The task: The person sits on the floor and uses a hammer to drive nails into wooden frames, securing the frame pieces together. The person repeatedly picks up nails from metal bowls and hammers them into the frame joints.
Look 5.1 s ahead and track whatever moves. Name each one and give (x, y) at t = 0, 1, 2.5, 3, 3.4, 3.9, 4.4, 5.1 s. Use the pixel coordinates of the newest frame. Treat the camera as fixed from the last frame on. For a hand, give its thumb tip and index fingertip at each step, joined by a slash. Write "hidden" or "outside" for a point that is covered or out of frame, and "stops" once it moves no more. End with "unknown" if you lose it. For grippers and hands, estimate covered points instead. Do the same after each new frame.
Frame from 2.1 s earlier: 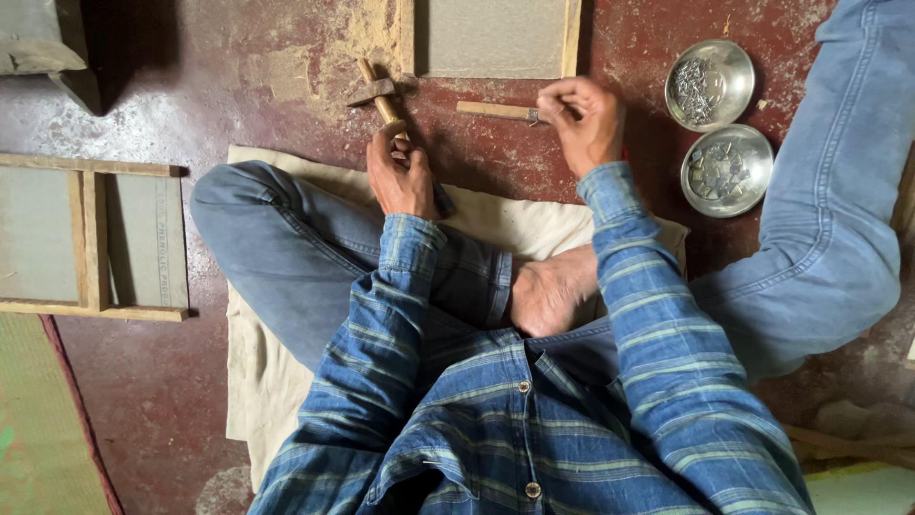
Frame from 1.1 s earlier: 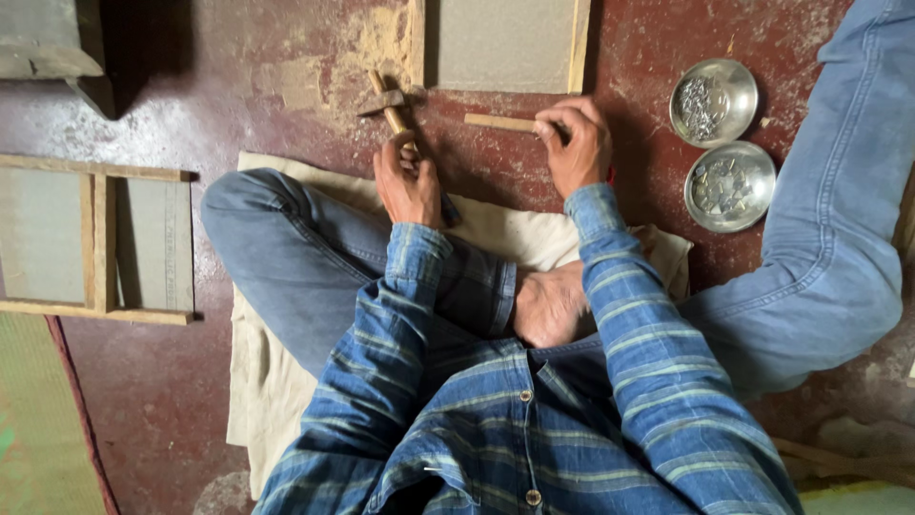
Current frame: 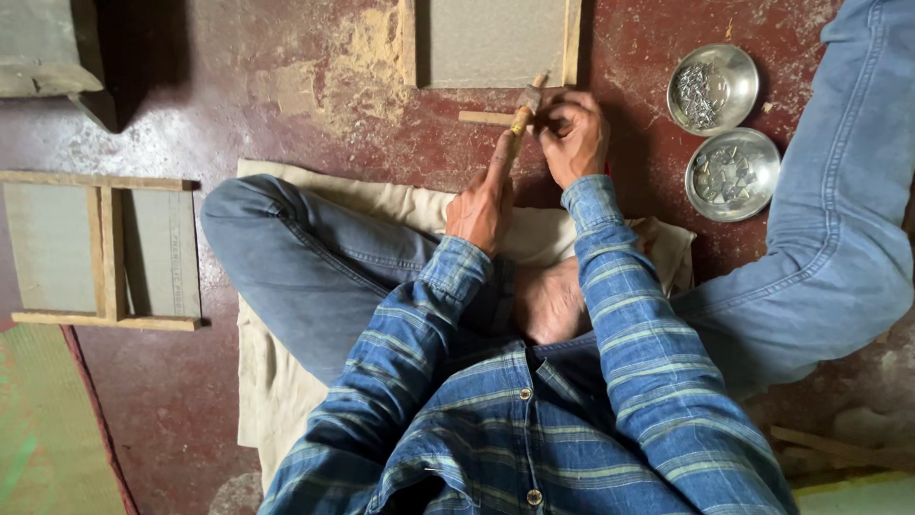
left hand: (508, 185)/(500, 134) (506, 185)/(496, 135) (513, 179)/(490, 144) (523, 189)/(504, 143) (516, 183)/(492, 141) (517, 182)/(495, 143) (521, 176)/(498, 132) (521, 171)/(500, 129)
right hand: (541, 126)/(554, 104) (560, 119)/(563, 107) stops

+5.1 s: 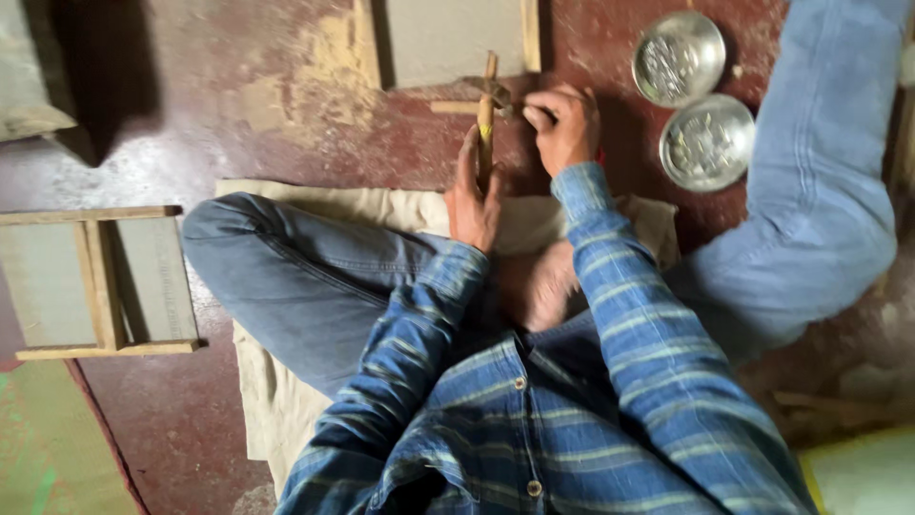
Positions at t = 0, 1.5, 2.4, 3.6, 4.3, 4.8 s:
wooden-handled hammer: (485, 129) (505, 97) (317, 137) stops
wooden strip with metal hook: (500, 109) (507, 99) (513, 90) (452, 80) (456, 79) (434, 113)
wooden frame with wood-grain panel: (449, 40) (449, 40) (449, 40) (449, 40) (438, 25) (410, 44)
left hand: (498, 170)/(472, 130) (504, 176)/(490, 137) (471, 158)/(459, 124) (380, 94)/(388, 74) (380, 81)/(359, 72) (380, 114)/(348, 107)
right hand: (530, 115)/(536, 109) (537, 111)/(538, 104) (489, 135)/(495, 118) (525, 88)/(519, 71) (520, 98)/(517, 55) (478, 138)/(469, 79)

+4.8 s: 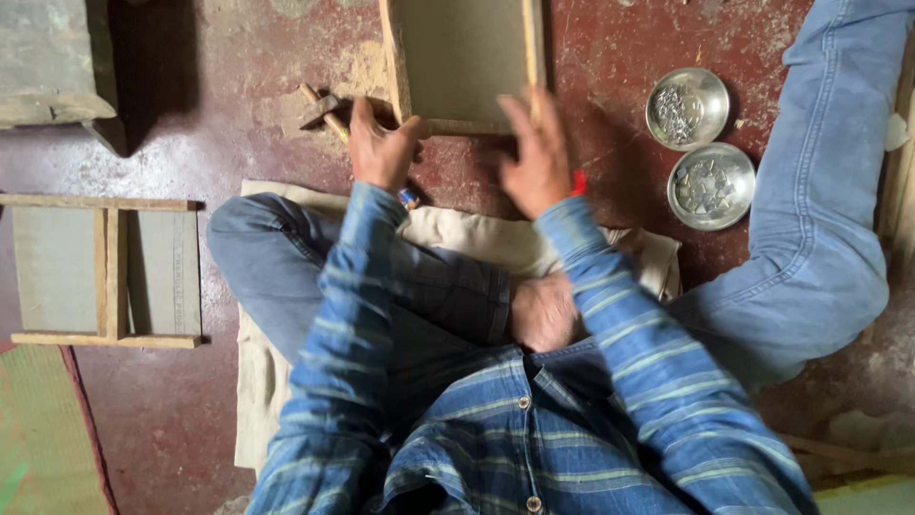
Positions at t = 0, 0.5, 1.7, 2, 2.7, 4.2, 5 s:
wooden strip with metal hook: (469, 127) (526, 185) (495, 149) (495, 144) stops
wooden frame with wood-grain panel: (465, 60) (524, 89) (491, 88) stops
left hand: (418, 123)/(389, 113) (491, 180)/(466, 160) (437, 136)/(421, 132) (440, 141)/(416, 134) (421, 139)/(407, 132) (423, 155)/(410, 131) (424, 152)/(410, 131)
right hand: (506, 155)/(506, 100) (556, 173)/(556, 167) (556, 151)/(575, 121) (562, 145)/(575, 118) (562, 137)/(569, 112) (563, 135)/(570, 108) (555, 140)/(569, 108)

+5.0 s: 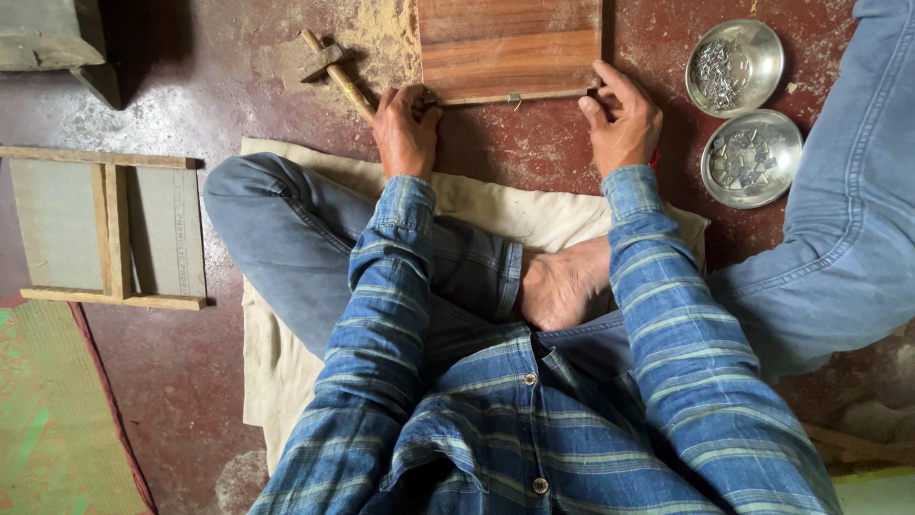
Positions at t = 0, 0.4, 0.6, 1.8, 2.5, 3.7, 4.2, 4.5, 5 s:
left hand: (436, 113)/(420, 88) (436, 112)/(422, 91) (436, 112)/(422, 92) (433, 109)/(422, 91) (390, 118)/(373, 95) (401, 131)/(354, 99) (441, 119)/(418, 117) stops
right hand: (580, 101)/(598, 64) (584, 97)/(598, 63) (585, 95)/(599, 63) (584, 94)/(598, 63) (715, 87)/(733, 78) (625, 114)/(629, 95) (548, 145)/(547, 127) (553, 158)/(552, 141) (555, 151)/(551, 141)

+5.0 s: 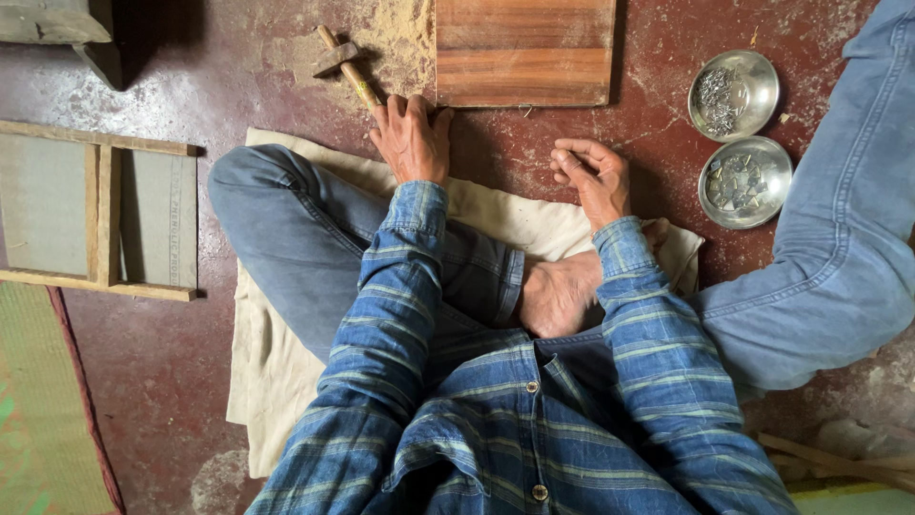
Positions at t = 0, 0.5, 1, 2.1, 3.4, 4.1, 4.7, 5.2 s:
wooden-handled hammer: (363, 89) (363, 89) (363, 89) (363, 89) (365, 84) (460, 120) (469, 115) (462, 122)
left hand: (449, 113)/(427, 113) (448, 112)/(426, 114) (448, 112)/(426, 114) (446, 113)/(425, 114) (405, 116)/(380, 112) (473, 169)/(453, 156) (475, 173)/(451, 151) (476, 166)/(446, 136)
right hand: (561, 154)/(557, 144) (588, 127)/(589, 116) (588, 120)/(590, 110) (586, 123)/(589, 112) (470, 94)/(476, 90) (477, 106)/(478, 97) (481, 109)/(490, 100) (508, 109)/(508, 96)

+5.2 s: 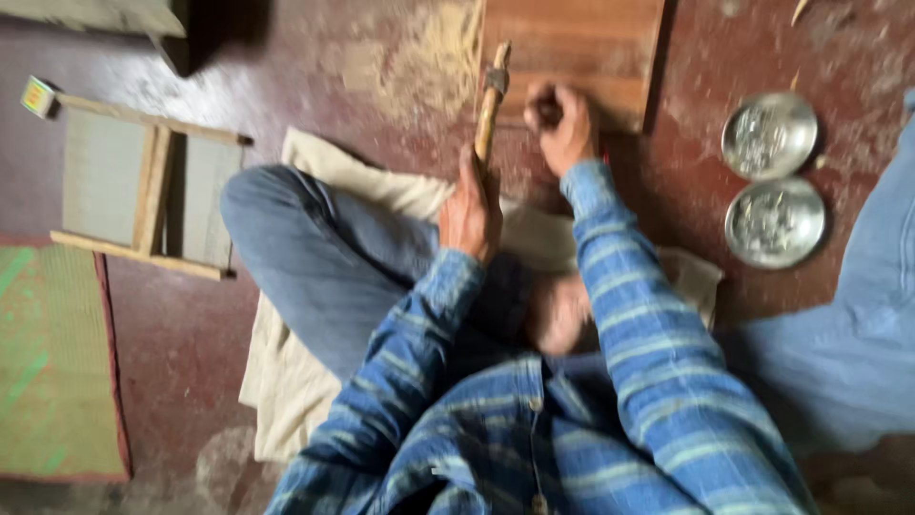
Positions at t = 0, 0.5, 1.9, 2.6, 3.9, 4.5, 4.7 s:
wooden-handled hammer: (486, 123) (486, 121) (440, 109) (439, 110) (435, 55) (524, 55) (605, 61)
left hand: (498, 167)/(470, 134) (496, 168)/(466, 131) (462, 152)/(442, 139) (459, 150)/(441, 138) (464, 97)/(437, 70) (529, 102)/(514, 79) (594, 100)/(586, 60)
right hand: (538, 108)/(539, 96) (533, 97)/(544, 85) (764, 121)/(783, 114) (774, 117)/(791, 103) (627, 113)/(647, 105) stops

